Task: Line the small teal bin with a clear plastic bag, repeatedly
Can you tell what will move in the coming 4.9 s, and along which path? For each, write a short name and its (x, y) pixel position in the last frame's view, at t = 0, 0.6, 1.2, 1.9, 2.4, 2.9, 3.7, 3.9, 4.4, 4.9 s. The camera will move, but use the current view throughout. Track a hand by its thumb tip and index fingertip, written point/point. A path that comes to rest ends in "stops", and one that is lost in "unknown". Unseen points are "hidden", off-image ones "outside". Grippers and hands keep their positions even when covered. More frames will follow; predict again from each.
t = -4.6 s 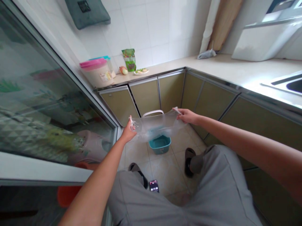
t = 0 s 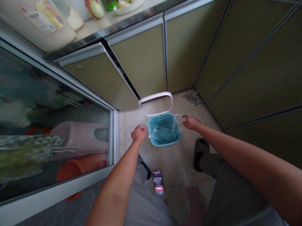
left hand: (144, 129)/(144, 128) (149, 122)/(149, 122) (145, 122)/(146, 125) (148, 118)/(147, 121) (150, 122)/(149, 124) (143, 132)/(141, 131) (150, 133)/(149, 131) (151, 133)/(149, 133) (147, 141)/(148, 141) (148, 148)/(149, 148)
right hand: (183, 123)/(183, 117) (175, 116)/(175, 113) (174, 112)/(177, 114) (175, 110)/(177, 112) (175, 117)/(177, 118) (181, 124)/(184, 122) (182, 130)/(178, 126) (180, 129)/(177, 127) (184, 133)/(183, 133) (187, 141)/(184, 140)

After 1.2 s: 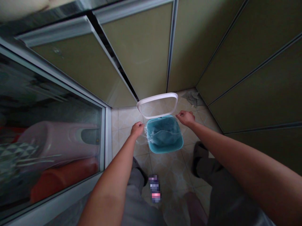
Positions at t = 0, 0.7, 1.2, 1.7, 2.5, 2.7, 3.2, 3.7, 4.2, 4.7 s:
left hand: (143, 125)/(143, 128) (146, 119)/(145, 122) (148, 124)/(146, 126) (139, 135)/(137, 134) (148, 138)/(147, 135) (149, 138)/(148, 137) (144, 147)/(145, 147) (146, 155)/(147, 154) (147, 152)/(147, 152) (142, 137)/(142, 137)
right hand: (176, 115)/(179, 117) (177, 112)/(179, 114) (175, 119)/(177, 120) (183, 128)/(186, 126) (186, 136)/(180, 131) (183, 135)/(179, 132) (187, 139)/(185, 138) (189, 147)/(186, 146) (187, 145)/(185, 143) (185, 128)/(183, 124)

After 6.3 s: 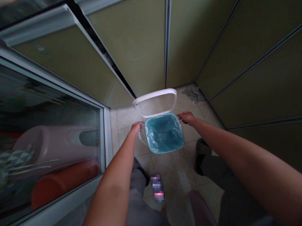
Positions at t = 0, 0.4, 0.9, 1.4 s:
white hinged rim of teal bin: (155, 103) (155, 103) (165, 128) (164, 135)
right hand: (176, 115)/(178, 117) (180, 107)/(179, 105) (181, 120)/(178, 120) (183, 135)/(181, 133)

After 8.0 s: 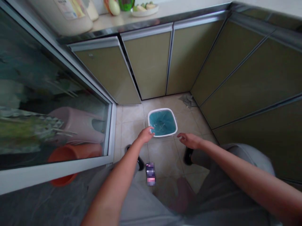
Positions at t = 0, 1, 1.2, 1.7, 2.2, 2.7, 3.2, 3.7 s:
white hinged rim of teal bin: (162, 122) (167, 129) (167, 129) (167, 129) (167, 129) (160, 123) (157, 123) (148, 115)
right hand: (180, 140)/(176, 138) (223, 122)/(263, 56) (183, 105)/(193, 80) (181, 107)/(182, 94) (174, 133)/(170, 133) (171, 135)/(167, 133) (173, 134)/(167, 132) (169, 113)/(169, 113)

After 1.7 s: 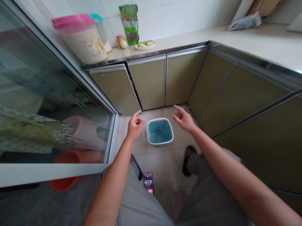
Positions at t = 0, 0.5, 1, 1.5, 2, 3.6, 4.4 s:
white hinged rim of teal bin: (160, 131) (160, 131) (156, 129) (154, 129) (146, 122) (155, 109) (156, 109)
left hand: (144, 120)/(139, 109) (149, 152)/(149, 148) (150, 153)/(150, 148) (149, 153)/(150, 147) (147, 154)/(150, 143) (150, 138)/(151, 136) (147, 132)/(147, 134)
right hand: (173, 116)/(174, 106) (171, 141)/(168, 140) (168, 142)/(165, 141) (170, 142)/(165, 139) (165, 121)/(165, 121) (169, 108)/(169, 100) (175, 128)/(173, 129)

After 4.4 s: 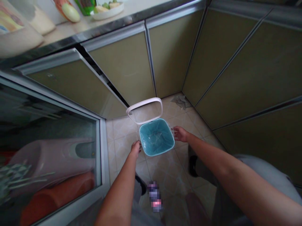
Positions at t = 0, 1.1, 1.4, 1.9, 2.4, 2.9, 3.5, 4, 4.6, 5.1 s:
clear plastic bag: (156, 137) (160, 178) outside hidden outside (168, 182) (166, 176) (165, 174) (162, 176) (164, 174)
white hinged rim of teal bin: (145, 111) (145, 111) (145, 111) (145, 111) (145, 111) (145, 111) (145, 111) (145, 111) (147, 112) (153, 133)
left hand: (140, 141)/(141, 141) (124, 178)/(126, 172) outside outside (136, 189)/(137, 171) (137, 165)/(136, 152) (136, 163)/(137, 158) (136, 154)/(131, 146) (139, 156)/(139, 151) (139, 157)/(138, 151)
right hand: (173, 128)/(171, 130) (191, 150)/(193, 153) unknown

